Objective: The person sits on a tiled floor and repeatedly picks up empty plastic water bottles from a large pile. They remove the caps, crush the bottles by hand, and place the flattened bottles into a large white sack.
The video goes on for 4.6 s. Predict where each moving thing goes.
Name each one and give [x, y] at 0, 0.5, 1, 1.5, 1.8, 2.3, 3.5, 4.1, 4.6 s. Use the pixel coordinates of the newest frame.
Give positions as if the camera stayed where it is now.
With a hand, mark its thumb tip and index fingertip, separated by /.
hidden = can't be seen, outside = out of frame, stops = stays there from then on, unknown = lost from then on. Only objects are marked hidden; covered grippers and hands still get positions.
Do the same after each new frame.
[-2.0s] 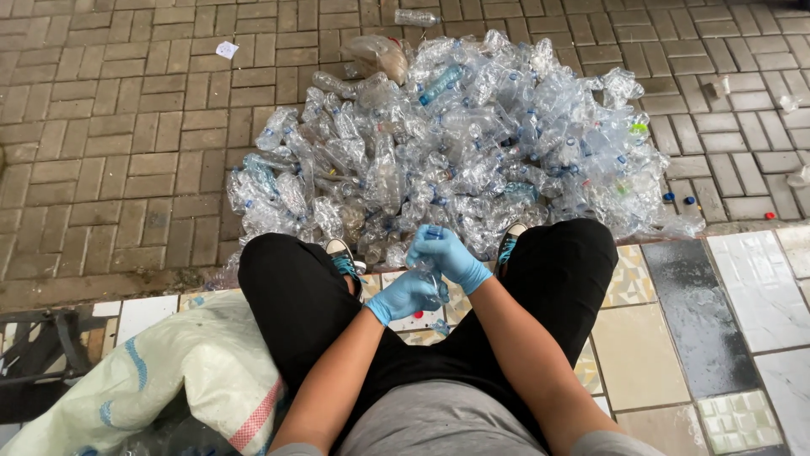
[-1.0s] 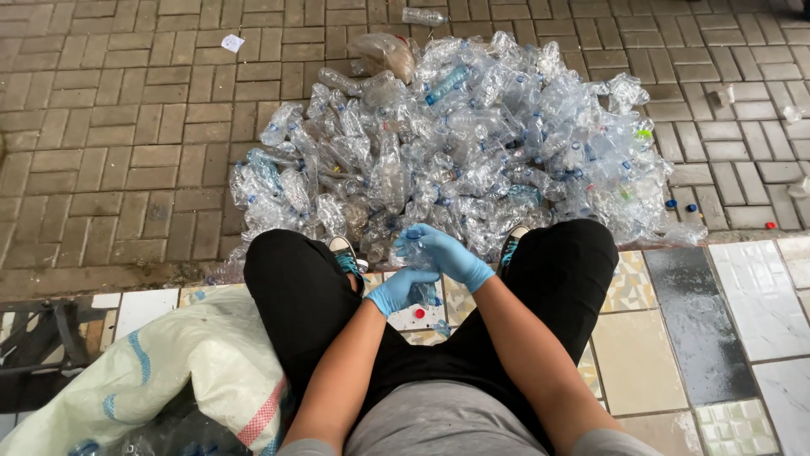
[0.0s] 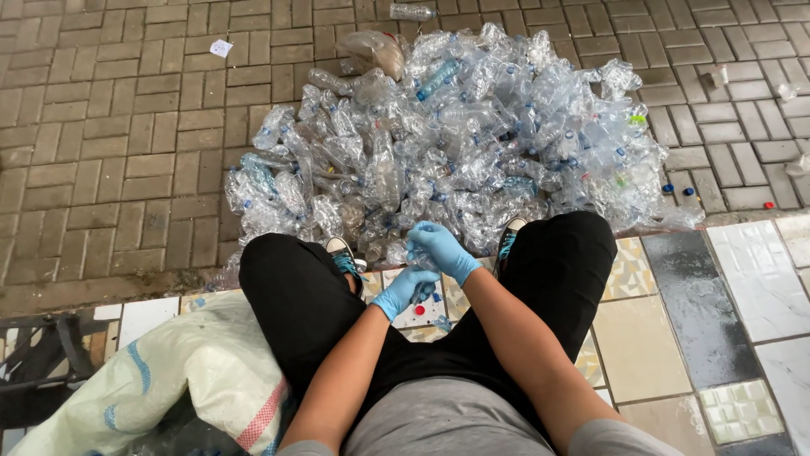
clear plastic bottle with blue neck ring: [421, 265] [417, 259] [414, 257] [413, 241] [424, 183] [422, 171] [425, 158] [426, 123] [425, 119]
left hand: [441, 272]/[438, 268] [430, 278]/[426, 276] [419, 269]/[410, 263] [433, 250]/[427, 243] [448, 208]/[434, 199] [455, 197]/[436, 179] [448, 180]/[438, 157] [436, 136]/[433, 116] [428, 136]/[429, 130]
right hand: [406, 233]/[409, 236] [402, 238]/[406, 239] [403, 237]/[408, 238] [393, 228]/[402, 224] [394, 171]/[406, 168] [394, 150]/[406, 146] [393, 106]/[406, 132] [406, 76]/[414, 104] [411, 67]/[417, 98]

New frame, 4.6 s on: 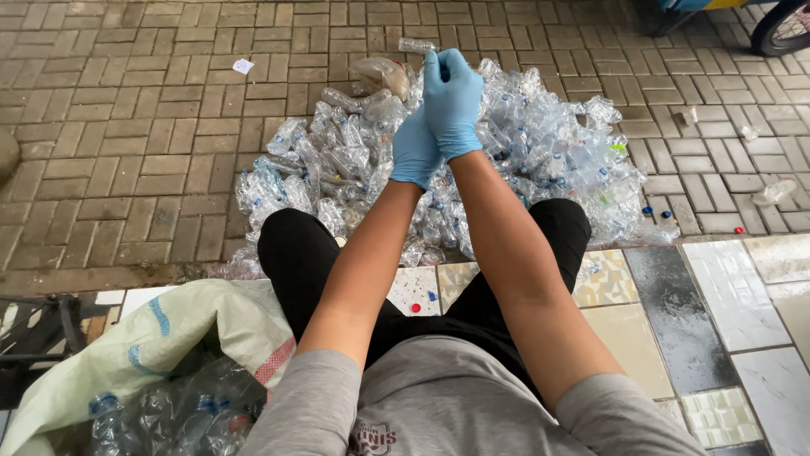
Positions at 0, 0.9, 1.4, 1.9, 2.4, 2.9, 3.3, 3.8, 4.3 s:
clear plastic bottle with blue neck ring: [438, 101] [433, 103] [431, 84] [447, 78] [447, 69] [447, 69] [421, 77] [328, 96] [128, 339]
left hand: [438, 122]/[439, 118] [458, 127]/[441, 120] [448, 117]/[425, 84] [447, 120]/[432, 105] [425, 111]/[430, 107] [424, 109]/[428, 106] [402, 109]/[407, 104] [322, 131]/[321, 129] [142, 365]/[132, 390]
right hand: [431, 51]/[434, 77] [428, 62]/[422, 61] [436, 108]/[443, 104] [452, 86]/[457, 91] [454, 73]/[464, 83] [452, 71]/[462, 79] [432, 68]/[443, 79] [336, 82]/[336, 84] [132, 315]/[123, 308]

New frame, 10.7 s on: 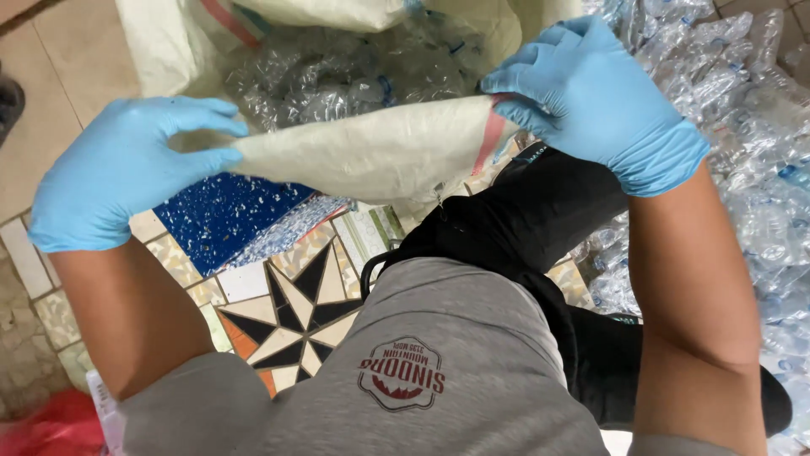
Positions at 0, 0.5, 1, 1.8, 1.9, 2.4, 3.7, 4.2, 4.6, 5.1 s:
large white woven sack: [348, 95] [394, 53] stops
clear grayish plastic bottle: hidden hidden hidden hidden [618, 189] [742, 201] [661, 261] [647, 272] [648, 271] [659, 277]

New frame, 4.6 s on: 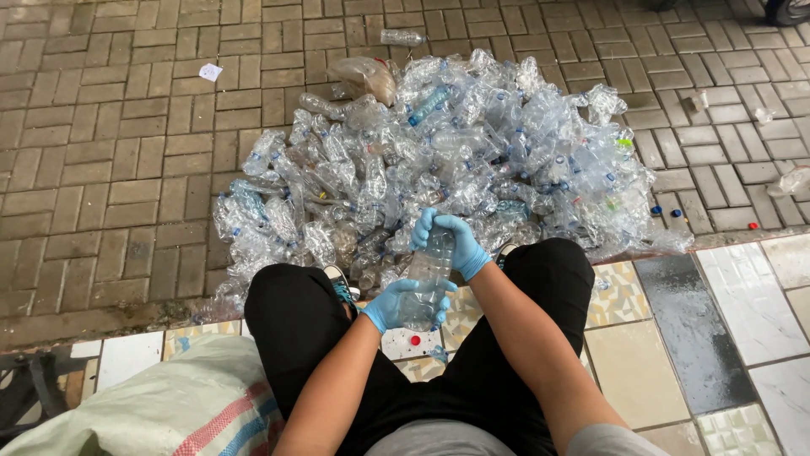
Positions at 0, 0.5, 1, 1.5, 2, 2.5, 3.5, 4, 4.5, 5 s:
clear grayish plastic bottle: [427, 276] [430, 275] [421, 259] [420, 276] [424, 265] [411, 261] [419, 263] [432, 286] [421, 265] [413, 265]
left hand: [416, 284]/[450, 282] [425, 293]/[449, 282] [441, 278]/[430, 267] [431, 279]/[440, 299] [441, 274]/[439, 263] [433, 272]/[425, 274] [426, 265]/[427, 273] [424, 284]/[441, 314] [433, 275]/[430, 269] [436, 274]/[434, 274]
right hand: [436, 220]/[428, 226] [432, 221]/[426, 229] [406, 226]/[410, 229] [422, 225]/[405, 228] [413, 229]/[416, 223] [395, 244]/[400, 236] [410, 216]/[412, 220] [448, 251]/[399, 233] [402, 229]/[407, 231] [392, 247]/[394, 240]

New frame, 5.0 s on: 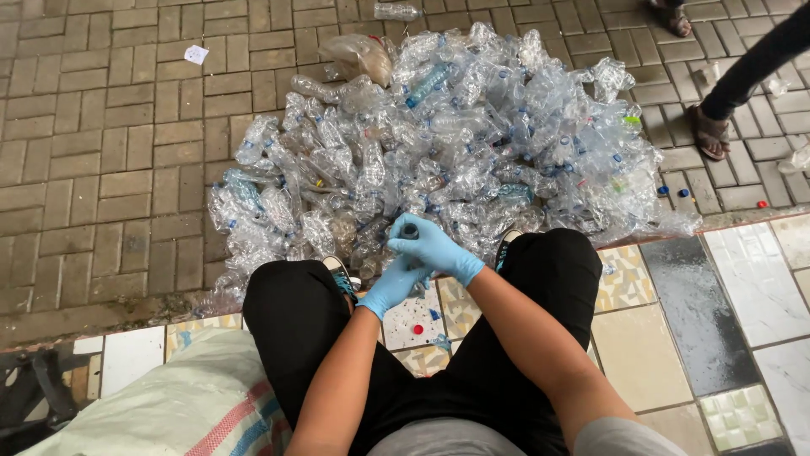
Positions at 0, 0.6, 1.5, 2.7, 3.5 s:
clear grayish plastic bottle: [413, 258] [423, 281] [426, 232] [403, 255] [407, 269]
left hand: [436, 267]/[435, 266] [427, 285]/[447, 293] [427, 248]/[425, 237] [415, 277]/[413, 251] [430, 285]/[423, 285]
right hand: [390, 241]/[392, 234] [421, 251]/[415, 245] [414, 205]/[424, 200] [388, 248]/[394, 234] [386, 260]/[391, 248]

